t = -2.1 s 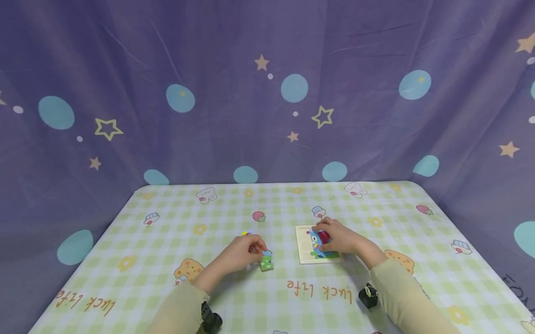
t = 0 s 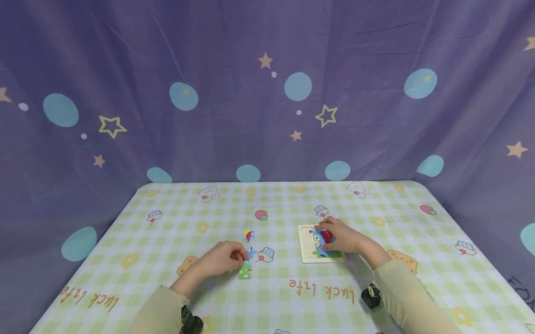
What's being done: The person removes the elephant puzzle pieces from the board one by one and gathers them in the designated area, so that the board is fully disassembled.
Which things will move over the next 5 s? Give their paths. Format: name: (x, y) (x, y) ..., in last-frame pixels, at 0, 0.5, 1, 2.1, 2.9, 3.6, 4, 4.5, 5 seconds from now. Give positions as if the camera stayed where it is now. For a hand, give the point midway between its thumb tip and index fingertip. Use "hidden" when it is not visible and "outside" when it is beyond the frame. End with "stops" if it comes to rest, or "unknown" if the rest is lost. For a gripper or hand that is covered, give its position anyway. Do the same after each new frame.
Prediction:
left hand: (239, 262) (238, 263) (248, 258) (289, 247) (306, 235) (309, 232) stops

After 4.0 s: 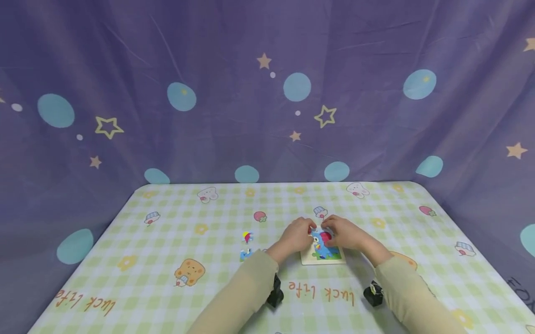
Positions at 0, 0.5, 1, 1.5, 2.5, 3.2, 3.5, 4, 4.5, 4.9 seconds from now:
pale blue and red edge puzzle piece: (318, 231) (318, 230) (320, 230) (319, 230) (284, 232) (270, 233) (269, 234) stops
left hand: (308, 234) (308, 231) (309, 230) (307, 228) (275, 226) (262, 226) stops

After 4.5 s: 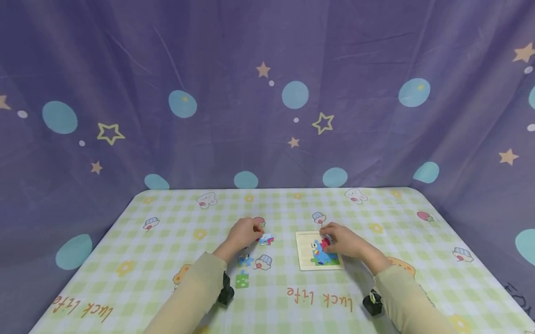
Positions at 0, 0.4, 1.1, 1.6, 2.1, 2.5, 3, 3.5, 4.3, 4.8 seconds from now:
left hand: (256, 233) (257, 234) (276, 234) (296, 242) (307, 244) (309, 245) (310, 244) (310, 244) (308, 241) (307, 238)

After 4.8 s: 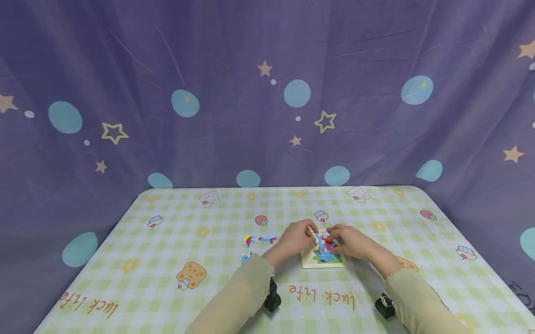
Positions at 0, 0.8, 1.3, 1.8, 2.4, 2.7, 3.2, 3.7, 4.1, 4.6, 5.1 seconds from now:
elephant face puzzle piece: (319, 241) (300, 247) (283, 250) (272, 253) (268, 251) stops
left hand: (310, 236) (292, 240) (275, 243) (265, 246) (259, 246) stops

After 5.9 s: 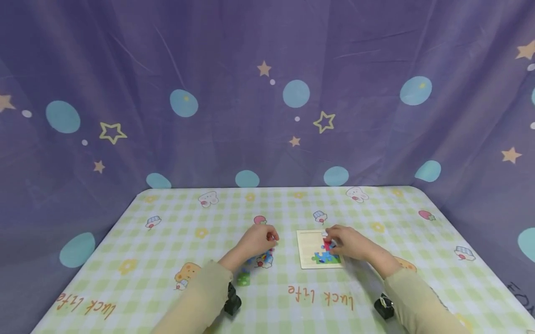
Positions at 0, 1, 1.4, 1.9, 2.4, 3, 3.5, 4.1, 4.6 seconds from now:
blue and green edge puzzle piece: (320, 258) (320, 258) (323, 258) (324, 256) (322, 256) (318, 258) (303, 257) (281, 261) (271, 271)
left hand: (271, 242) (313, 256) (316, 257) (316, 254) (316, 252) (311, 253) (297, 251) (274, 255) (264, 265)

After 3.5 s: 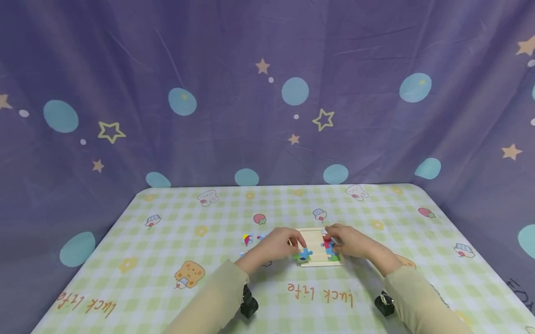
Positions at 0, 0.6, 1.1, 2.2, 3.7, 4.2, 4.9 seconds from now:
blue and green edge puzzle piece: (303, 255) (280, 259) (270, 269) (266, 273) (268, 272) (268, 272) hidden
left hand: (297, 249) (274, 253) (264, 263) (259, 267) (288, 253) (308, 243) (317, 237)

